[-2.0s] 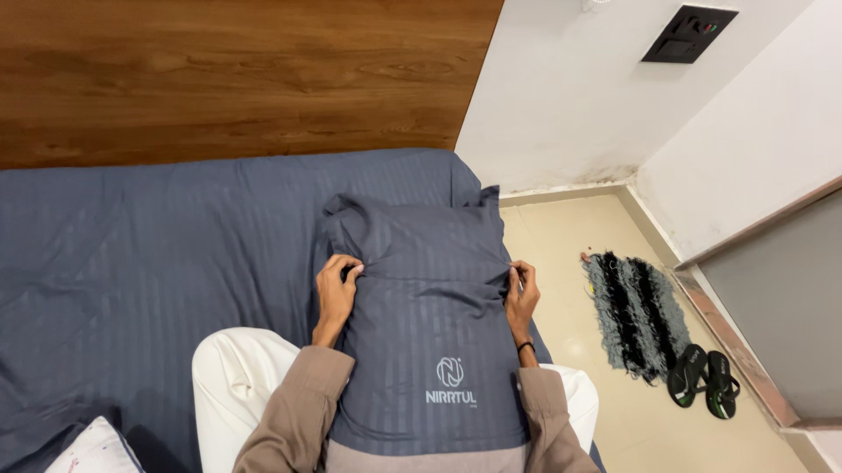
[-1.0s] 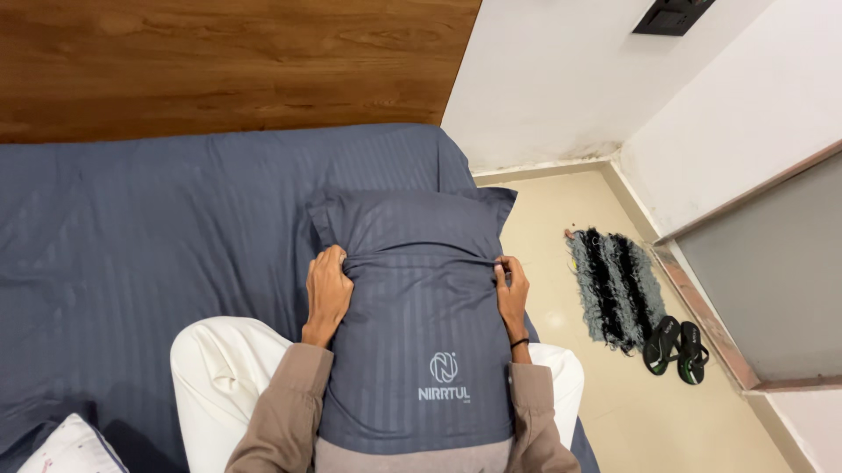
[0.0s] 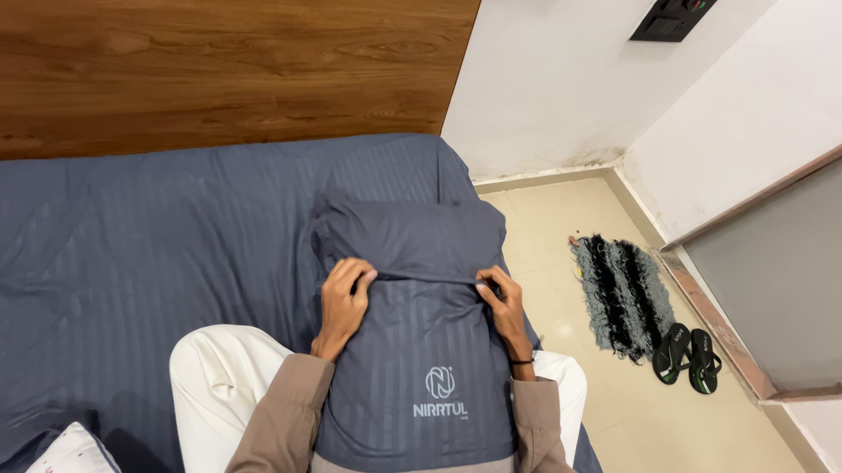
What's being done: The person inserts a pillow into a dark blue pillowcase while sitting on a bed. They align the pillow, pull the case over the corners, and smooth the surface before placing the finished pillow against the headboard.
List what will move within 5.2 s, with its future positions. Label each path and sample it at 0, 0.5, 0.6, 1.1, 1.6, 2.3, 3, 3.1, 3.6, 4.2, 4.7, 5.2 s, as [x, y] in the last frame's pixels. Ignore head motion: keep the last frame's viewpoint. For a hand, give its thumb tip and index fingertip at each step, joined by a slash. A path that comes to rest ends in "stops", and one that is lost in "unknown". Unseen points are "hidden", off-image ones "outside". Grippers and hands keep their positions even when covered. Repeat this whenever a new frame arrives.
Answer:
dark blue pillowcase: [416, 331] [416, 327] [417, 326] [416, 338] [412, 294] [403, 179] [408, 180] [409, 180] [402, 183] stops
beige pillow: [460, 469] outside outside outside [438, 445] [406, 292] [422, 289] [422, 290] [421, 290] [430, 294] [430, 294] [420, 291]
left hand: [373, 271]/[369, 271] [359, 278]/[354, 277] [350, 277]/[344, 275] [343, 280]/[337, 300] [347, 237]/[323, 230] [329, 272]/[321, 236] [324, 258]/[329, 239] [319, 260]/[325, 242] [306, 292]/[307, 262] [353, 292]/[350, 287] [358, 286]/[355, 270] [365, 286]/[364, 279]
right hand: [477, 283]/[480, 282] [490, 293]/[492, 284] [495, 286]/[496, 282] [507, 288]/[506, 285] [483, 266]/[504, 235] [424, 291]/[443, 258] [373, 328]/[362, 298] [374, 326]/[363, 295] [374, 324]/[359, 297] [378, 325]/[370, 292] [390, 324]/[372, 293] [439, 288]/[431, 264]

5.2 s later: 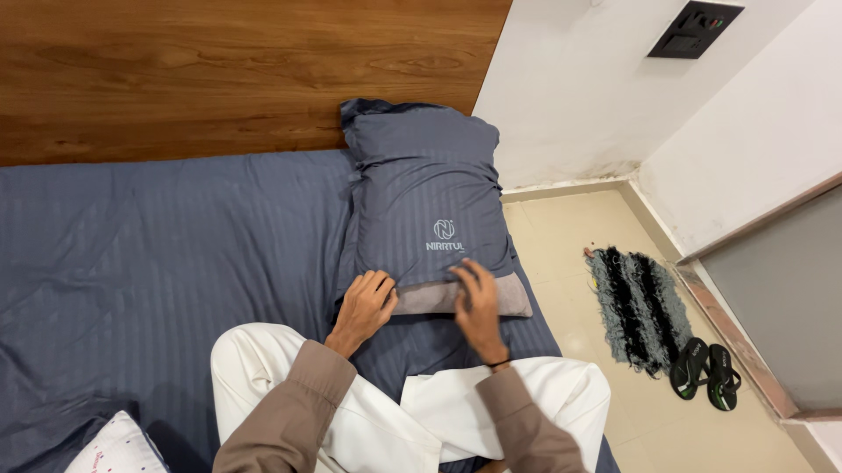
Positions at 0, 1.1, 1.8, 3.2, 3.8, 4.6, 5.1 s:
beige pillow: [445, 297] [446, 292] [451, 280] [420, 299] [425, 299] [431, 298] [424, 301]
left hand: [392, 291]/[391, 283] [398, 295]/[397, 258] [402, 277]/[384, 244] [335, 291]/[326, 278] [335, 283]/[335, 276] [346, 280]/[349, 271] [316, 278]/[320, 276]
right hand: [463, 295]/[456, 271] [505, 278]/[507, 261] [525, 283]/[529, 277] [486, 325]/[480, 316] [467, 333]/[461, 321] [372, 345]/[360, 293] [380, 331]/[353, 290]

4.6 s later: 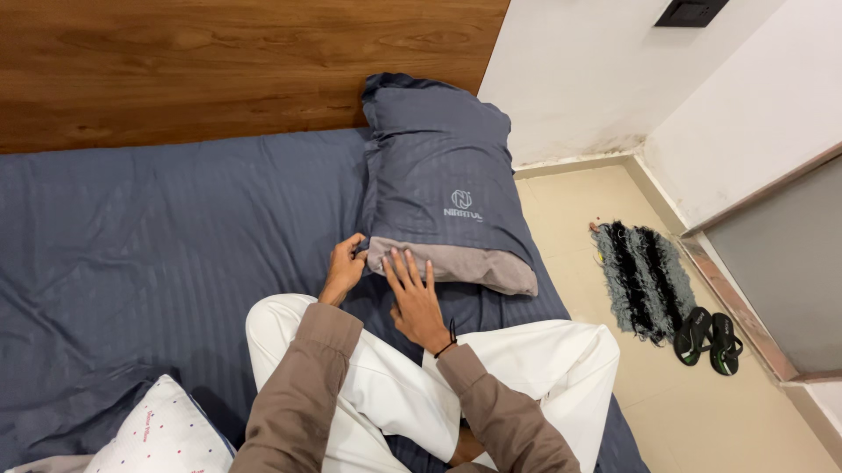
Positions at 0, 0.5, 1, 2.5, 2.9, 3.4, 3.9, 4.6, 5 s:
beige pillow: [450, 264] [443, 267] [449, 265] [447, 265] [461, 268] [416, 265] [422, 267] [425, 272] [418, 271]
left hand: [366, 250]/[369, 241] [338, 248]/[342, 246] [351, 257]/[341, 245] [397, 281]/[406, 270] [449, 292]/[466, 256] [486, 257]/[503, 246] [492, 256]/[515, 241] [504, 279]/[519, 253] [499, 240]/[510, 231]
right hand: [396, 308]/[384, 259] [403, 295]/[377, 257] [406, 278]/[396, 249] [486, 286]/[493, 246] [513, 281]/[521, 254] [509, 275]/[510, 257] [525, 276]/[526, 261] [534, 282]/[539, 267] [548, 283]/[550, 276]

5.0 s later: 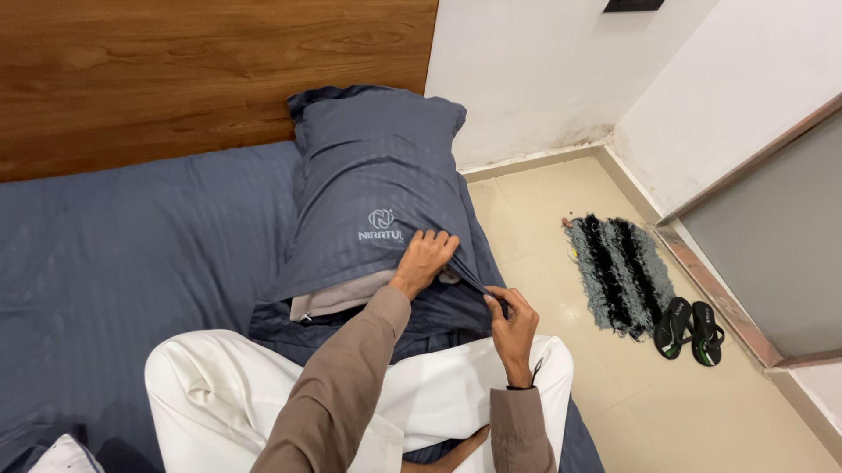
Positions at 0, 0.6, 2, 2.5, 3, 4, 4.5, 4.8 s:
dark blue pillowcase: [376, 192] [377, 199] [373, 199] [376, 201] [374, 200] [372, 198] [362, 196] [353, 198]
beige pillow: [347, 294] [349, 300] [350, 301] [353, 304] [350, 303] [366, 299] [329, 300] [367, 296]
left hand: [439, 251]/[449, 242] [416, 312]/[420, 297] [472, 325]/[461, 303] [479, 347]/[470, 318] [378, 338]/[362, 326] [352, 327]/[341, 330] [288, 323]/[302, 310] [283, 309]/[294, 298]
right hand: [488, 297]/[489, 289] [490, 295]/[495, 276] [472, 299]/[477, 290] [467, 302]/[476, 293] [470, 299]/[476, 287] [468, 298]/[484, 286] [356, 318]/[332, 303] [318, 316]/[292, 290]

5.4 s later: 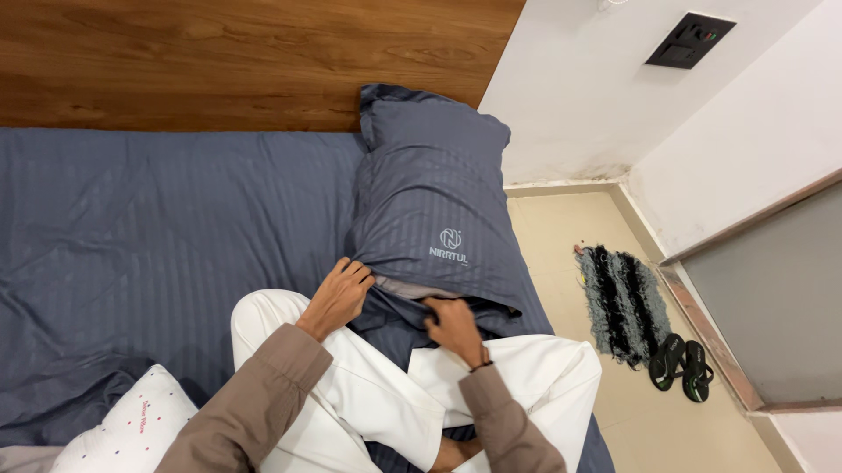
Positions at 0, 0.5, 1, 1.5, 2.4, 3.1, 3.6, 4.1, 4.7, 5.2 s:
dark blue pillowcase: [434, 198] [441, 200] [443, 200] [449, 203] [454, 205] [447, 200] [446, 203] [443, 199] [434, 207] [445, 199]
beige pillow: [410, 289] [423, 287] [442, 291] [451, 290] [455, 292] [448, 277] hidden hidden hidden hidden
left hand: [362, 288]/[371, 278] [368, 287]/[375, 271] [415, 299]/[413, 284] [506, 318]/[524, 296] [505, 325]/[508, 309] [383, 281]/[388, 266] [367, 274]/[370, 263] [363, 272]/[358, 265] [334, 293]/[344, 283] [349, 289]/[344, 272]
right hand: [430, 317]/[424, 303] [504, 316]/[509, 308] [518, 313]/[523, 304] [521, 317]/[524, 308] [533, 314]/[533, 305] [524, 300]/[526, 280] [522, 301]/[528, 291] [526, 304]/[533, 294] [526, 309]/[526, 300] [539, 272]/[533, 267]

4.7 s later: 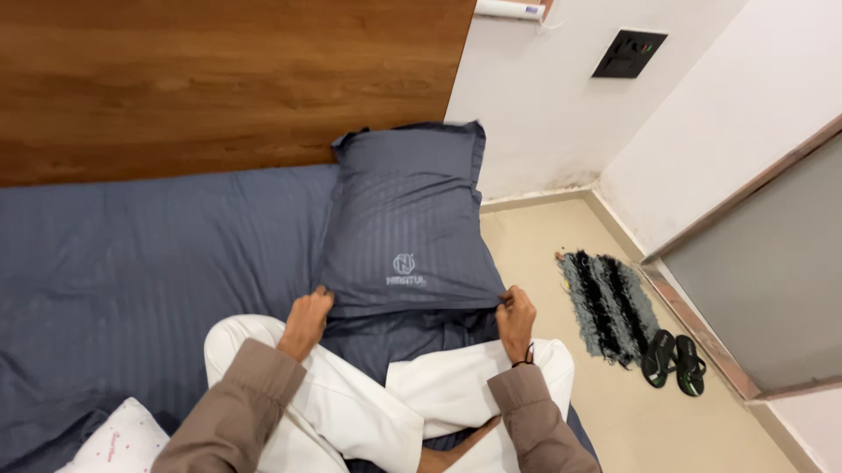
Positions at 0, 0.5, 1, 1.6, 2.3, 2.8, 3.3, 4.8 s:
dark blue pillowcase: [408, 218] [417, 209] [419, 216] [418, 219] [417, 211] [421, 216] [420, 223] [362, 218]
left hand: [321, 309]/[330, 299] [336, 304]/[331, 289] [327, 307]/[329, 296] [348, 291]/[331, 268] [428, 245]/[418, 211] [420, 268]/[407, 225] [391, 262]/[355, 229] [290, 241]/[282, 228]
right hand: [505, 308]/[504, 299] [510, 270]/[504, 265] [509, 319]/[505, 313] [504, 310]/[504, 306] [430, 253]/[444, 227] [435, 267]/[450, 238] [462, 270]/[484, 253] [513, 265]/[516, 266]

